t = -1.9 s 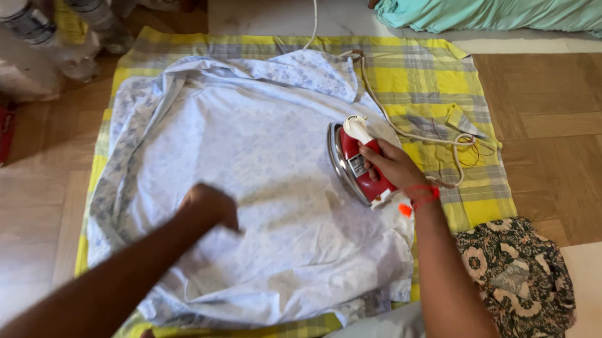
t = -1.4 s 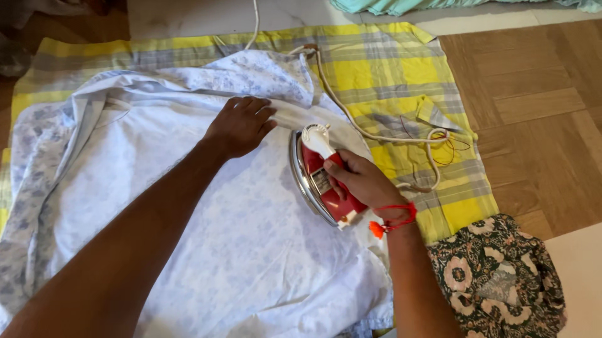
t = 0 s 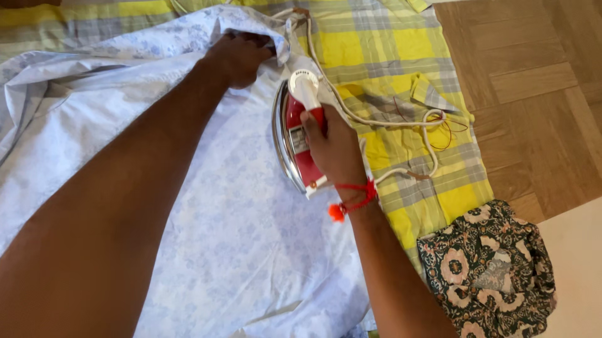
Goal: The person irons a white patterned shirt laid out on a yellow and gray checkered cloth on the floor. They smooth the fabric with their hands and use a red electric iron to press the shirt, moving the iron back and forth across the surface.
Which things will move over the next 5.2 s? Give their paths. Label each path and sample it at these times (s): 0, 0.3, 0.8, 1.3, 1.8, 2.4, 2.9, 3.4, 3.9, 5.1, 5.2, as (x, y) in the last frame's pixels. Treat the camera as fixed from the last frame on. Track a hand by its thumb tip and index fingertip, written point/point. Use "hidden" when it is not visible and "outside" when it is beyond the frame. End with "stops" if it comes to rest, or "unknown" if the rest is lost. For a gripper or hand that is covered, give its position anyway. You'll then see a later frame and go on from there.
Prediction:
red electric iron: (306, 133) (301, 118) (290, 124) (272, 129) (266, 159) (237, 136) (218, 137) (212, 170) (173, 132) (145, 152) (146, 170)
white patterned shirt: (188, 178) (183, 187) (182, 201) (170, 211) (154, 229) (135, 240) stops
left hand: (251, 72)/(270, 56) (230, 86)/(235, 73) (214, 108)/(214, 74) (195, 123)/(191, 78) (151, 151)/(131, 107) (148, 149)/(121, 97) (134, 137)/(104, 91) (131, 140)/(100, 90) (118, 139)/(77, 82) (81, 150)/(38, 117) (78, 149)/(49, 119)
right hand: (306, 118)/(311, 116) (301, 95)/(306, 99) (288, 97)/(293, 103) (270, 106)/(275, 110) (262, 138)/(269, 140) (231, 110)/(241, 118) (205, 103)/(221, 108) (203, 145)/(221, 147) (151, 95)/(177, 100) (123, 123)/(153, 125) (124, 144)/(153, 143)

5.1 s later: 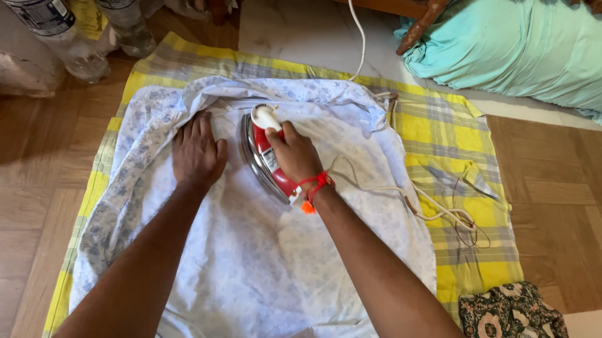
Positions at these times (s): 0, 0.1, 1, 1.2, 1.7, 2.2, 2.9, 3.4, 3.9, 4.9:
red electric iron: (269, 155) (269, 168) (249, 159) (259, 197) (237, 164) (225, 166) (194, 156) (195, 196) (180, 162) (169, 186)
white patterned shirt: (259, 218) (259, 218) (259, 218) (259, 218) (259, 218) (259, 218) (259, 218) (259, 218) (259, 218) (250, 228)
left hand: (221, 140)/(204, 108) (218, 139)/(208, 112) (207, 146)/(200, 118) (199, 156)/(187, 128) (191, 161)/(180, 128) (173, 158)/(159, 122) (170, 158)/(151, 116) (159, 151)/(144, 113) (155, 152)/(139, 115) (125, 174)/(133, 152)
right hand: (269, 130)/(279, 138) (267, 144)/(278, 150) (247, 133)/(260, 138) (258, 179)/(270, 181) (233, 139)/(247, 144) (219, 140)/(234, 146) (180, 124)/(196, 139) (181, 169)/(197, 180) (159, 128)/(179, 143) (149, 151)/(169, 165)

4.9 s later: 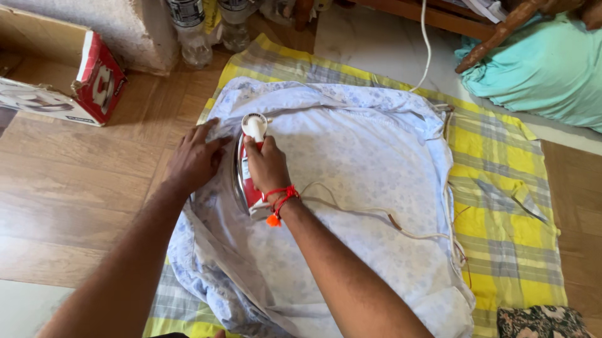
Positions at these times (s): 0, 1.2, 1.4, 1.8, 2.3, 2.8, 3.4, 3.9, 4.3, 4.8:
red electric iron: (255, 167) (227, 146) (218, 166) (219, 148) (204, 165) (246, 161) (228, 157) (220, 175) (225, 181) (213, 186)
white patterned shirt: (318, 211) (311, 207) (309, 208) (311, 207) (306, 205) (308, 208) (309, 203) (301, 206) stops
left hand: (221, 153)/(230, 137) (196, 137)/(185, 111) (182, 133)/(181, 132) (182, 142)/(187, 147) (177, 146)/(184, 146) (177, 147)/(179, 146) (176, 154)/(180, 147) (162, 141)/(168, 147) (169, 144)/(172, 147) (176, 147)/(176, 150)
right hand: (247, 136)/(256, 150) (218, 109)/(221, 118) (208, 133)/(210, 139) (212, 110)/(215, 122) (197, 132)/(198, 139) (234, 137)/(243, 144) (213, 124)/(241, 150) (201, 146)/(238, 168) (204, 153)/(241, 173) (192, 161)/(230, 176)

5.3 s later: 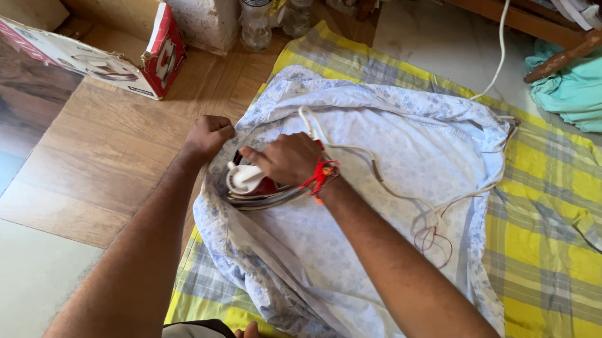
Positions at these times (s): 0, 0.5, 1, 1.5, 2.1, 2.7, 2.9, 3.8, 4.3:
red electric iron: (266, 179) (272, 184) (269, 188) (297, 176) (288, 166) (297, 163) (313, 183) (357, 212) (374, 156)
white patterned shirt: (345, 207) (348, 206) (347, 205) (346, 205) (349, 204) (347, 212) (343, 213) (370, 228) (370, 228)
left hand: (232, 133)/(232, 137) (231, 132)/(230, 136) (231, 131)/(231, 137) (235, 131)/(231, 137) (230, 125)/(233, 132) (228, 127)/(230, 134) (232, 131)/(228, 133) (301, 185)/(303, 160) (302, 185)/(305, 160)
right hand: (245, 154)/(281, 170) (249, 160)/(284, 175) (250, 160)/(283, 181) (284, 159)/(298, 169) (278, 133)/(283, 149) (281, 138)/(295, 141) (301, 167)/(312, 169) (354, 184)/(364, 194) (371, 121)/(377, 135)

